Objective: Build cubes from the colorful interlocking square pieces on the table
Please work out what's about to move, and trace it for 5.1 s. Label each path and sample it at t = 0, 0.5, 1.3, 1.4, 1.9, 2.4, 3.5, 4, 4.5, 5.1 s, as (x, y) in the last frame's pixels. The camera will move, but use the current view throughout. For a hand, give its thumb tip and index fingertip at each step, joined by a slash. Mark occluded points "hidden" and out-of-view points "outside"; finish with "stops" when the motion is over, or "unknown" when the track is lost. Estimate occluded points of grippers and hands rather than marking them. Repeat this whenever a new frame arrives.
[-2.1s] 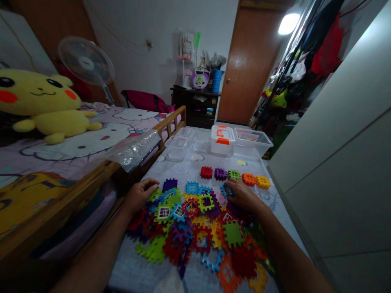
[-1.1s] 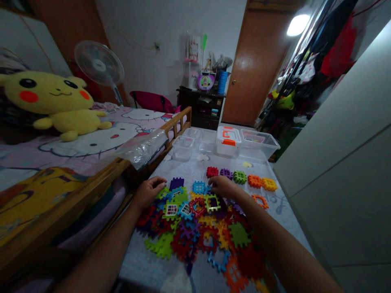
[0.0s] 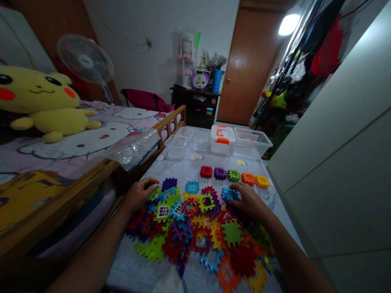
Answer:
light blue square pieces: (230, 195) (229, 193) (201, 169) (196, 169) stops
dark purple solid square piece: (169, 185) (169, 185) (169, 185) (169, 185) (169, 185) (169, 185) (170, 183) (170, 183) (167, 174) (171, 183)
left hand: (159, 185)/(159, 185) (159, 185)/(158, 185) (159, 185)/(159, 185) (159, 185)/(159, 185) (160, 185)/(160, 185) (160, 186)/(162, 184) (164, 186)/(170, 179) (164, 179)/(169, 175) (161, 174)/(168, 173) (165, 190)/(178, 178)
right hand: (231, 200)/(229, 190) (227, 200)/(227, 189) (201, 176)/(200, 162) (196, 175)/(195, 161) (195, 171)/(197, 158) (246, 192)/(244, 185) (251, 197)/(249, 195) stops

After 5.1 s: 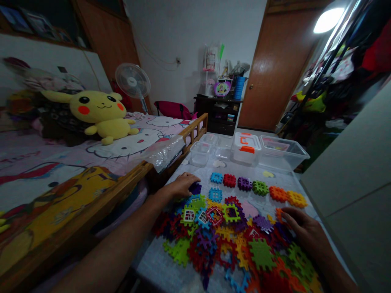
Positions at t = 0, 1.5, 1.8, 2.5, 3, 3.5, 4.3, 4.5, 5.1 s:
dark purple solid square piece: (195, 188) (216, 192) (213, 183) (201, 183) (200, 179) (201, 181) (203, 173) (204, 173) hidden
left hand: (189, 194)/(201, 184) (209, 199)/(217, 195) (208, 186)/(211, 186) (199, 184)/(200, 176) (200, 188)/(200, 177) (199, 189)/(201, 179) (199, 180)/(206, 173) (200, 181)/(208, 170) (214, 183)/(217, 176)

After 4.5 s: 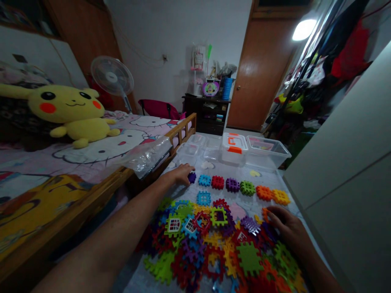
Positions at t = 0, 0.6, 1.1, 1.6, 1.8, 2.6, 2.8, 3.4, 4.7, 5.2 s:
lime green square frame piece: (168, 204) (168, 204) (168, 204) (168, 204) (168, 204) (168, 204) (168, 204) (168, 204) (174, 198) (176, 195)
left hand: (187, 185)/(196, 173) (202, 186)/(206, 178) (200, 187)/(206, 172) (175, 197)/(178, 186) (173, 198)/(175, 189) (172, 196)/(174, 191) (173, 195)/(173, 190) (175, 198)/(178, 191) (171, 202)/(175, 200) (165, 198)/(179, 194)
right hand: (268, 213)/(266, 211) (268, 213)/(266, 211) (269, 213)/(267, 212) (274, 213)/(270, 212) (275, 215)/(272, 213) (276, 216)/(274, 215) (274, 217)/(272, 214) (271, 216)/(268, 214) stops

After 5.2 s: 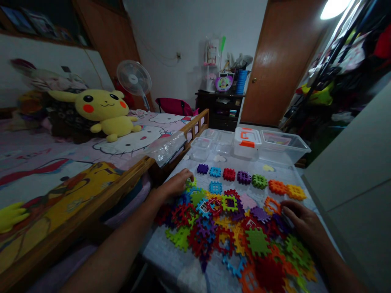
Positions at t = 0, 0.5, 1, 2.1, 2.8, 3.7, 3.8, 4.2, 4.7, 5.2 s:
lime green piece with white window: hidden hidden hidden hidden (210, 184) (188, 168) (187, 170) (190, 180) (190, 179) (192, 167)
left hand: (181, 185)/(193, 182) (195, 189)/(199, 188) (197, 190)/(205, 186) (201, 189)/(206, 183) (205, 186)/(210, 184) (191, 178)/(195, 165) (187, 178)/(192, 166) (185, 187)/(193, 175) (187, 186)/(193, 176) (189, 172)/(194, 164)

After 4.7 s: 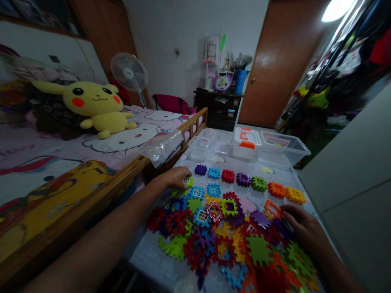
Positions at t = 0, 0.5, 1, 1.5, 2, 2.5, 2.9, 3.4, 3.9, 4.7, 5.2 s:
lime green piece with white window: (188, 181) (189, 168) stops
lime green square frame piece: (182, 188) (182, 188) (182, 188) (182, 188) (176, 193) (183, 184) stops
red square frame piece: (176, 223) (176, 223) (176, 223) (176, 223) (176, 223) (176, 223) (176, 223) (181, 219) (182, 208) (178, 200) (188, 199)
left hand: (184, 188)/(190, 178) (186, 173)/(192, 165) (185, 173)/(191, 167) (183, 175)/(190, 161) (171, 199)/(184, 188) (180, 190)/(185, 176) (186, 201)/(192, 195) (187, 235)/(194, 205) (187, 215)/(189, 200) (182, 201)/(179, 202) (189, 201)/(194, 198)

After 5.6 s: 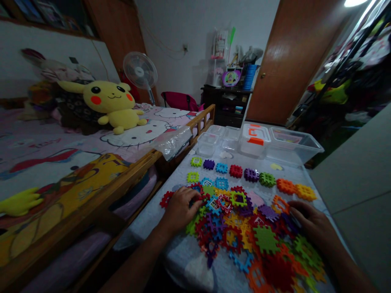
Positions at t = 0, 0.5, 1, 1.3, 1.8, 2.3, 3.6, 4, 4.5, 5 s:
red square frame piece: (196, 192) (195, 190) (197, 193) (196, 191) (196, 191) (203, 182) (237, 169) stops
dark red solid square piece: (167, 199) (167, 199) (167, 199) (167, 199) (167, 199) (167, 199) (167, 199) (167, 199) (165, 202) (182, 194)
left hand: (202, 201)/(201, 202) (192, 183)/(194, 183) (200, 204)/(200, 184) (198, 198)/(199, 185) (201, 200)/(197, 184) (206, 189)/(206, 176) (235, 177)/(240, 161) (183, 177)/(189, 171) (166, 209)/(177, 195) (186, 203)/(188, 187)

